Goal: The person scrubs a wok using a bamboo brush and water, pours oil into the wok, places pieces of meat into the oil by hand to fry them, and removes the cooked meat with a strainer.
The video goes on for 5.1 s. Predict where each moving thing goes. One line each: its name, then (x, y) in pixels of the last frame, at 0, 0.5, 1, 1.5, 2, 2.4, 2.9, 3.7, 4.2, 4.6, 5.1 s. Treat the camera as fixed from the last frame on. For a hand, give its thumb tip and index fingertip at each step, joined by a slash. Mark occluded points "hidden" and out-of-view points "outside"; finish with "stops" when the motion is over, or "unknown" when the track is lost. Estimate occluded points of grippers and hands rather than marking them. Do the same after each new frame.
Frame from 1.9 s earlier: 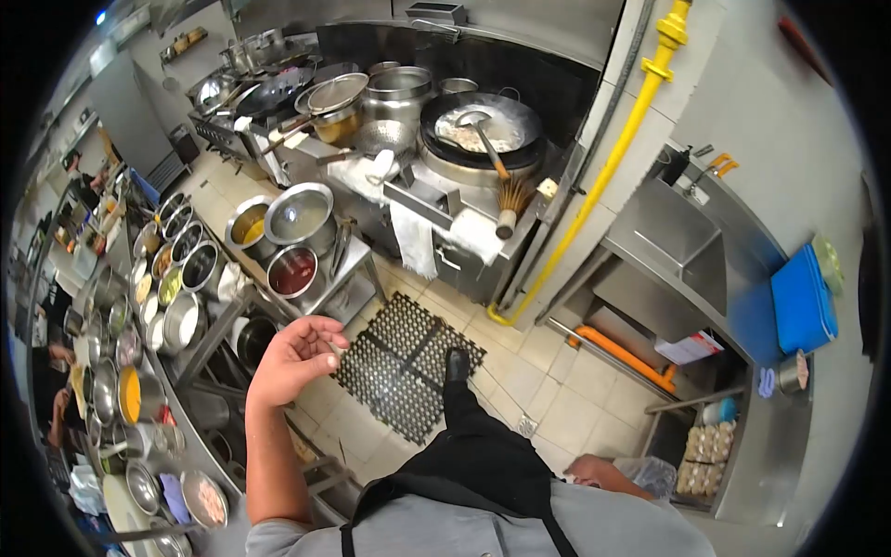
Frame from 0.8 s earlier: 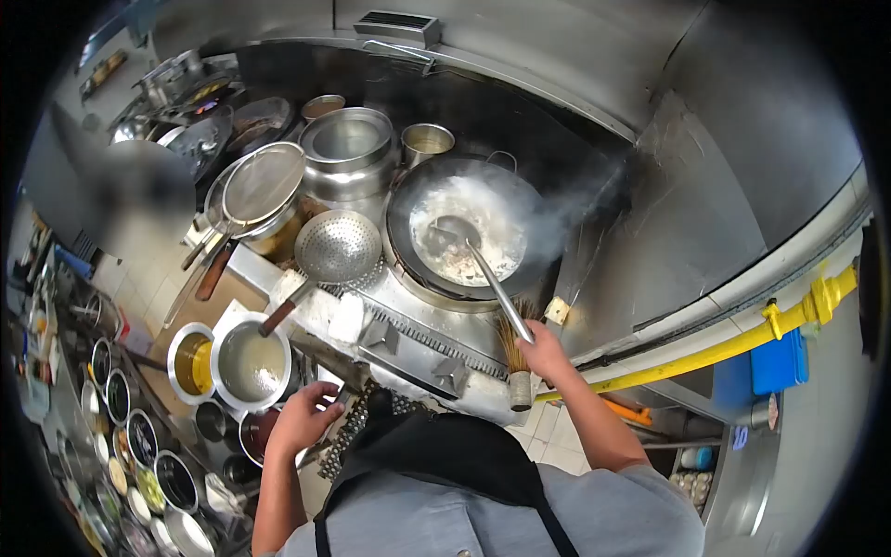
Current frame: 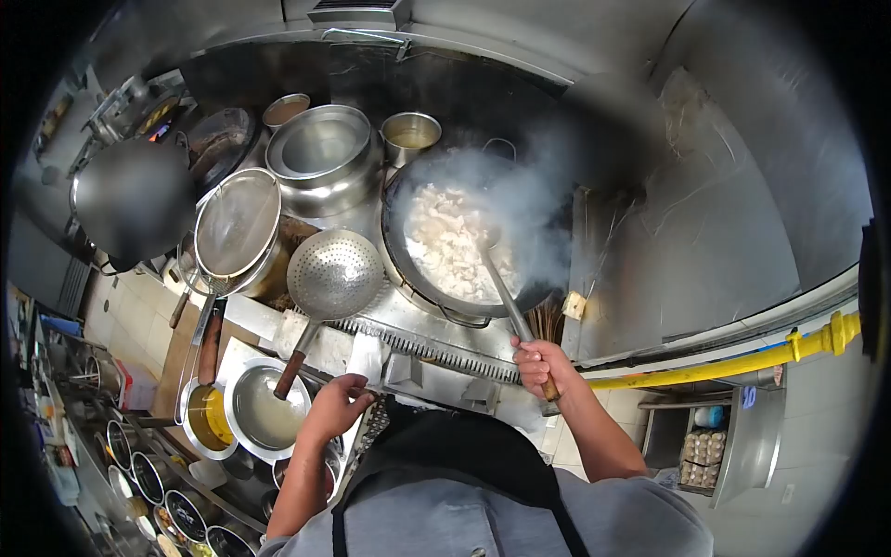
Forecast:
long steel ladle: (504, 292) (508, 304) (518, 312) (522, 308) (518, 288) (554, 252) (509, 314) (517, 307) (514, 307) (513, 298) (562, 192)
folded white cloth: (366, 358) (366, 358) (366, 358) (366, 358) (366, 358) (366, 358) (371, 350) (362, 373) (369, 370) (414, 352) (450, 321)
batch of pale meat pieces: (457, 244) (467, 237) (450, 252) (450, 237) (470, 227) (468, 234) (452, 237) (449, 253) (452, 253) (468, 216) (470, 238)
left hand: (371, 398)/(362, 384) (387, 392)/(377, 375) (392, 404)/(385, 383) (387, 409)/(379, 387) (361, 374)/(351, 359) (361, 364)/(333, 346) (378, 369)/(362, 349) (363, 384)/(385, 351) (376, 373)/(393, 351) (416, 333)/(424, 335) (461, 318)/(468, 317)
right hand: (526, 343)/(516, 341) (541, 383)/(526, 376) (543, 402)/(531, 388) (554, 414)/(558, 392) (546, 362)/(548, 343) (538, 306)/(544, 306) (524, 339)/(510, 337) (541, 399)/(535, 386) (543, 406)/(543, 394) (537, 373)/(542, 357) (571, 262)/(578, 254)

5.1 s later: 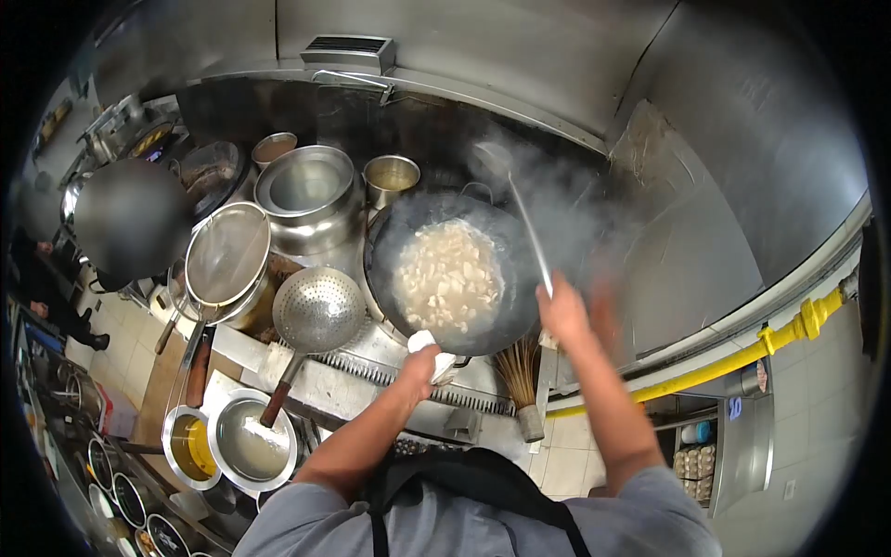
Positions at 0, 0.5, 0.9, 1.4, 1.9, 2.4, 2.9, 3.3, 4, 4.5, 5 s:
black wok with loop handles: (455, 273) (448, 312) (437, 344) (414, 345) (405, 345) (395, 333) (383, 318) (359, 302) (366, 280) (390, 270) (385, 262)
long steel ladle: (525, 220) (503, 224) (479, 232) (417, 230) (385, 240) (368, 237) (337, 223) (296, 214) (287, 190) (324, 172) (322, 158)
folded white cloth: (430, 354) (444, 407) (442, 446) (441, 455) (434, 458) (417, 457) (389, 451) (357, 436) (362, 438) (384, 430) (386, 419)
batch of pale meat pieces: (447, 277) (440, 295) (415, 312) (387, 310) (373, 313) (358, 313) (350, 306) (332, 305) (328, 304) (320, 312) (320, 312)
left hand: (441, 350)/(448, 349) (450, 393)/(456, 389) (452, 428)/(458, 422) (446, 434)/(456, 429) (438, 433)/(451, 430) (425, 428)/(437, 427) (392, 417)/(403, 418) (358, 403)/(369, 404) (361, 407)/(397, 402) (386, 398)/(416, 395) (395, 394)/(419, 389)
right hand: (542, 291)/(549, 283) (549, 253)/(551, 250) (544, 251)/(541, 245) (491, 234)/(484, 225) (459, 243)/(456, 235) (434, 227)/(435, 220) (386, 210)/(392, 200) (322, 197)/(330, 189) (307, 162)/(309, 153) (358, 146)/(361, 136) (375, 133)/(372, 119)

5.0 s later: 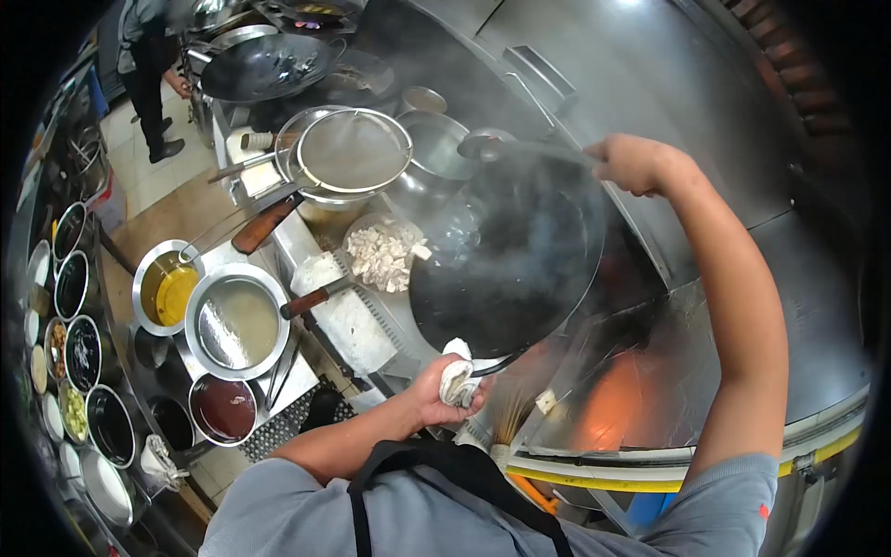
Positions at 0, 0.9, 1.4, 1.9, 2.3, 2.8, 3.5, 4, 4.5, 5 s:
black wok with loop handles: (507, 256) (503, 287) (515, 299) stops
long steel ladle: (536, 149) (491, 163) (517, 204) (591, 321) (584, 374) (454, 258) (385, 261) stops
folded white cloth: (458, 377) (451, 350) (478, 354) (412, 402) (399, 439) (304, 419) (314, 350) (414, 365) (432, 351) (436, 341)
bamboo wok brush: (507, 430) (507, 430) (507, 430) (507, 430) (507, 430) (507, 430) (509, 413) (552, 428) (537, 277) (521, 259)
left hand: (467, 362)/(492, 369) (463, 350)/(453, 360) (485, 342)/(482, 350) (418, 397)/(424, 400) (399, 427)/(408, 429) (308, 420)/(326, 410) (317, 358)/(337, 357) (425, 364)/(428, 369) (439, 351)/(442, 351) (438, 340)/(440, 346)
right hand: (613, 174)/(604, 160) (499, 181)/(500, 186) (546, 223)/(531, 219) (613, 354)/(605, 352) (587, 433)/(586, 421) (444, 328)/(449, 318) (475, 420)/(491, 407) (542, 459)/(544, 451) (547, 299)/(547, 298) (529, 290)/(535, 279)

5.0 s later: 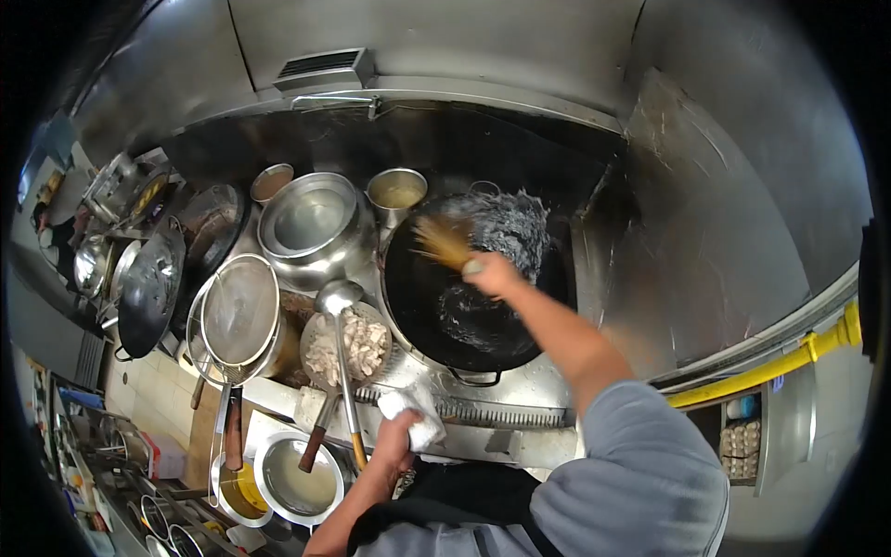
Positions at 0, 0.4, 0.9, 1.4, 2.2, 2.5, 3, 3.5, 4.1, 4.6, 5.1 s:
folded white cloth: (414, 416) (411, 410) (366, 423) (409, 409) (423, 361) stops
bamboo wok brush: (450, 248) (538, 282) (495, 256) (427, 294) (512, 321) (434, 311) (428, 296) (452, 333) (507, 280) (523, 300) (538, 329)
left hand: (414, 416)/(422, 415) (409, 413)/(415, 408) (369, 429)/(372, 413) (408, 405)/(416, 400) (434, 357)/(434, 360) (430, 357)/(431, 364) (431, 358)/(429, 364) (430, 360)/(425, 367) (433, 360)/(427, 368) (433, 361)/(426, 369) (434, 360)/(432, 364)
right hand: (472, 282)/(472, 263) (568, 295)/(568, 286) (532, 278)/(535, 271) (456, 322)/(456, 298) (538, 306)/(530, 289) (480, 338)/(470, 310) (475, 315)/(463, 292) (497, 337)/(486, 324) (530, 286)/(524, 275) (546, 306)/(544, 294) (570, 339)/(567, 320)

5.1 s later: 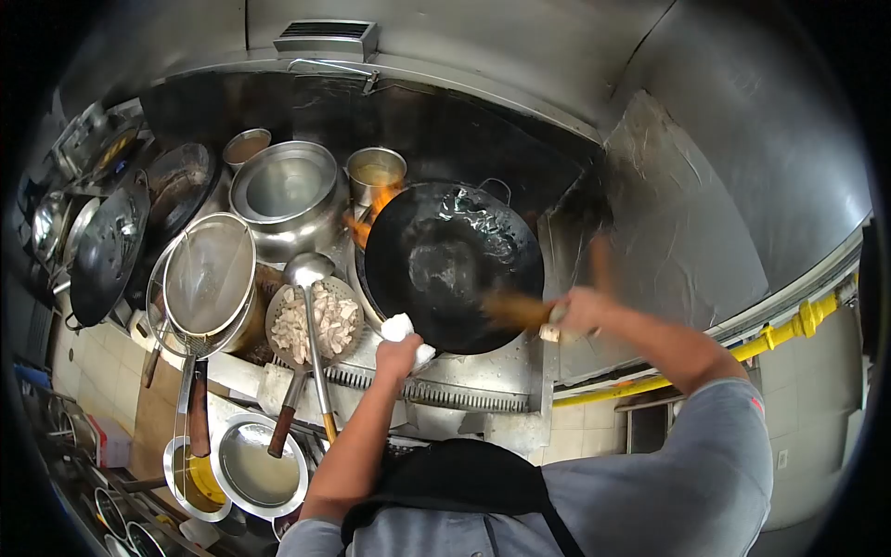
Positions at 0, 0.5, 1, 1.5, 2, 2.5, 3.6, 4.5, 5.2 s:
black wok with loop handles: (454, 269) (454, 268) (452, 266) (453, 268) (450, 282) (465, 284) (443, 288) (457, 267) (452, 266)
folded white cloth: (405, 337) (405, 338) (405, 338) (407, 340) (385, 351) (385, 344) (366, 341) (437, 353) (339, 462)
bamboo wok brush: (521, 311) (530, 247) (444, 303) (491, 288) (528, 335) (589, 280) (605, 199) (546, 236) (575, 287)
left hand: (414, 338)/(410, 342) (415, 339)/(410, 346) (417, 339)/(410, 348) (418, 341)/(413, 351) (399, 355)/(392, 350) (398, 359)/(379, 339) (379, 350)/(372, 346) (449, 346)/(449, 350) (352, 459)/(346, 451)
right hand: (553, 321)/(548, 304) (556, 282)/(555, 264) (492, 304)/(484, 293) (516, 293)/(505, 279) (545, 354)/(538, 328) (581, 308)/(583, 295) (589, 240)/(600, 225) (542, 268)/(548, 253) (563, 340)/(581, 315)

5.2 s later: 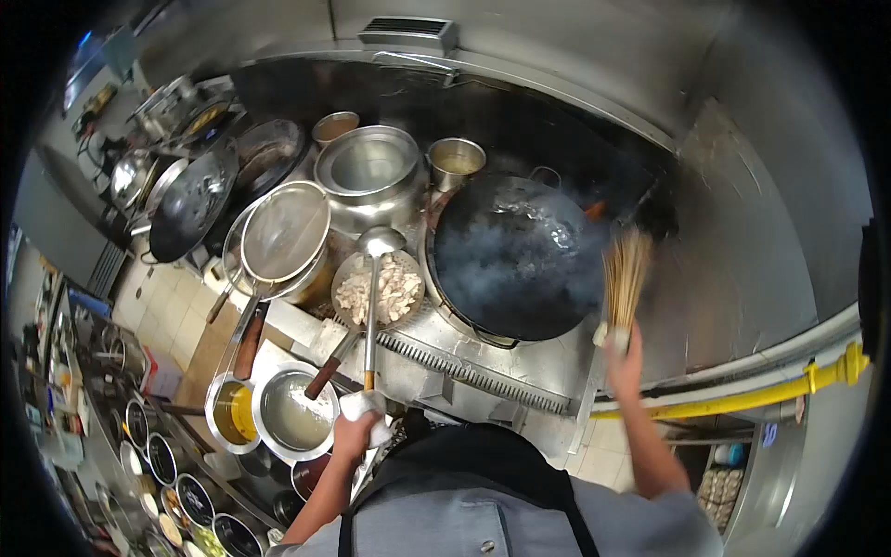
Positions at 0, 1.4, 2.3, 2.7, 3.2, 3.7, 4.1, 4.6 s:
long steel ladle: (373, 299) (378, 185) (463, 211) (516, 285) (405, 161) (396, 189) (503, 251) (482, 252)
folded white cloth: (365, 414) (353, 418) (388, 422) (375, 424) (360, 426) (334, 415) (371, 402) (366, 423)
bamboo wok brush: (622, 288) (541, 405) stops
left hand: (377, 413)/(374, 407) (359, 428)/(358, 404) (399, 434)/(396, 404) unknown
right hand: (606, 343)/(628, 321) (383, 202)/(387, 210) (535, 246)/(507, 251) (553, 325)/(548, 326) (425, 205)/(433, 209) (426, 199)/(412, 207) (569, 297)/(542, 296) (498, 351)/(499, 333)

